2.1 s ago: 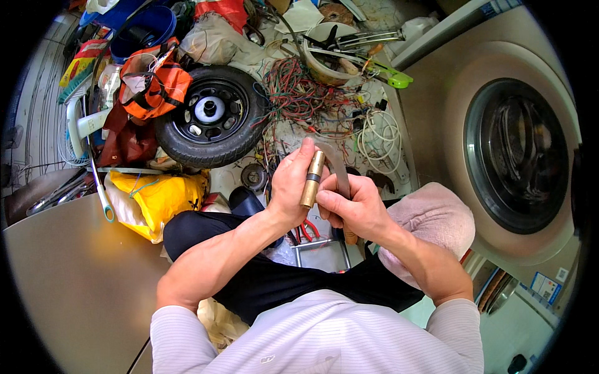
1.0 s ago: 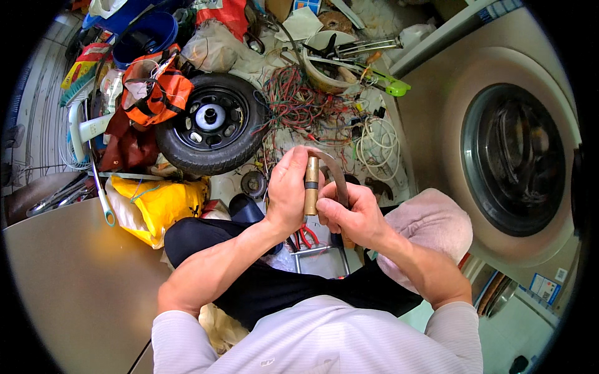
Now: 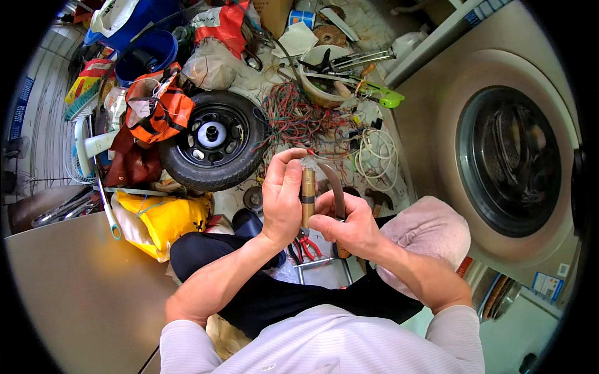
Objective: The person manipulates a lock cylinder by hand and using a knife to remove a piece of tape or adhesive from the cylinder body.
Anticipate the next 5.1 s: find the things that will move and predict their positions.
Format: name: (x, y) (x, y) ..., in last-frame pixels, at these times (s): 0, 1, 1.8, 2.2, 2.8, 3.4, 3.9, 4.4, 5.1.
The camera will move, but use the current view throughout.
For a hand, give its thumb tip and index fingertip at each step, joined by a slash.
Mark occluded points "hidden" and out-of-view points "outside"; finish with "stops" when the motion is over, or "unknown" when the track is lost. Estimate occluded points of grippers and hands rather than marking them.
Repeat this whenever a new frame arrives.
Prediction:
brass lock cylinder: (308, 198) (306, 198) (313, 218) (314, 216) (314, 216) (319, 213) (317, 210) (314, 197) (310, 194)
curved knife with wooden handle: (340, 209) (337, 212) (344, 208) (343, 220) (342, 220) (343, 218) (345, 215) (354, 206) (349, 204)
left hand: (294, 160)/(303, 153) (299, 156)/(308, 196) (310, 175)/(325, 202) (311, 178)/(318, 209) (315, 182)/(319, 210) (315, 179)/(313, 204) (313, 182)/(303, 198) (290, 161)/(309, 192) (292, 165)/(307, 188)
right hand: (311, 222)/(312, 214) (306, 224)/(317, 215) (313, 219)/(320, 203) (313, 227)/(325, 212) (312, 228)/(322, 212) (315, 224)/(323, 207) (318, 221)/(321, 205) (327, 209)/(328, 193) (331, 191)/(327, 192)

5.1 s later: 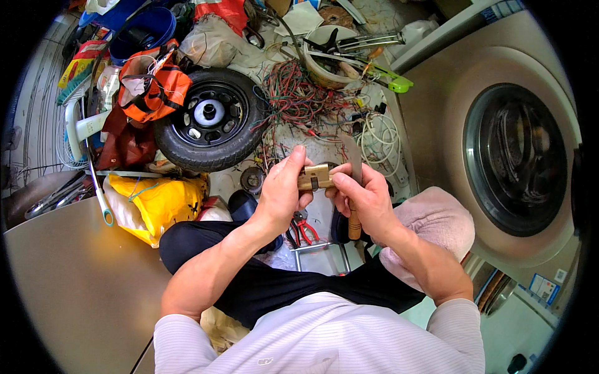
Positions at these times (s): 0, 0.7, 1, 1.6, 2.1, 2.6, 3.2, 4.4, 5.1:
brass lock cylinder: (314, 178) (318, 173) (318, 176) (318, 181) (318, 182) (317, 181) (318, 184) stops
left hand: (297, 146)/(311, 171) (307, 175)/(317, 170) (308, 182)/(315, 169) (312, 190)/(317, 175) (313, 189)/(310, 166) (317, 187)/(312, 173) (308, 179)/(317, 177) (312, 203)/(324, 180) (306, 198)/(320, 177)
right hand: (338, 175)/(332, 176) (342, 171)/(335, 174) (338, 186)/(332, 172) (335, 189)/(331, 177) (338, 180)/(332, 179) (338, 181)/(329, 181) (337, 181)/(331, 177) (336, 173)/(329, 169) (343, 177)/(329, 169)

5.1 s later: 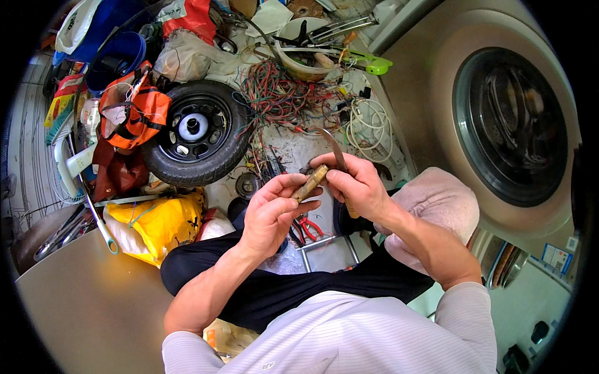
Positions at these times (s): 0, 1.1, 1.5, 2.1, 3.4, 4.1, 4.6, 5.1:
brass lock cylinder: (310, 184) (314, 195) (313, 198) (308, 202) (304, 193) stops
curved knife with wooden handle: (343, 174) (334, 186) (330, 188) (331, 193) (337, 193) stops
left hand: (295, 200)/(306, 177) (318, 217)/(312, 196) (323, 223)/(307, 193) (326, 227)/(305, 184) (312, 199)/(305, 188) stops
right hand: (330, 173)/(315, 167) (321, 178)/(308, 182) (315, 180)/(303, 184) (309, 185)/(302, 191) (315, 200)/(308, 187) (320, 192)/(311, 190) stops

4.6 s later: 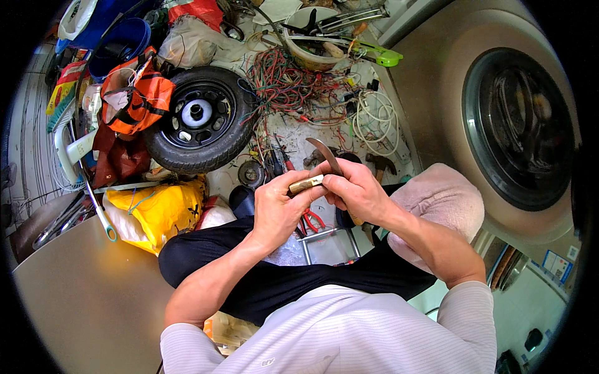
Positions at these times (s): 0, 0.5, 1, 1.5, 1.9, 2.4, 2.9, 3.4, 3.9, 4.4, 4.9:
brass lock cylinder: (307, 184) (309, 185) (289, 155) (232, 123) (253, 137) (285, 168) (293, 164) (292, 166) (289, 166) stops
curved knife with wooden handle: (341, 180) (342, 180) (350, 159) (324, 194) (327, 151) (354, 181) (345, 178) (343, 175) (346, 180) stops
left hand: (321, 188)/(313, 177) (321, 189)/(312, 175) (302, 161)/(299, 151) (246, 121)/(244, 107) (265, 139)/(265, 123) (300, 171)/(300, 155) (302, 173)/(299, 149) (299, 174)/(297, 148) (304, 174)/(297, 151) (296, 167)/(292, 147) (294, 169)/(291, 151)
right hand: (326, 179)/(315, 179) (328, 181)/(319, 179) (334, 148)/(325, 148) (314, 188)/(315, 193) (312, 142)/(313, 141) (338, 184)/(325, 156) (332, 179)/(318, 153) (331, 182)/(321, 158) (333, 188)/(312, 161) (331, 186)/(313, 156) (327, 186)/(310, 159)

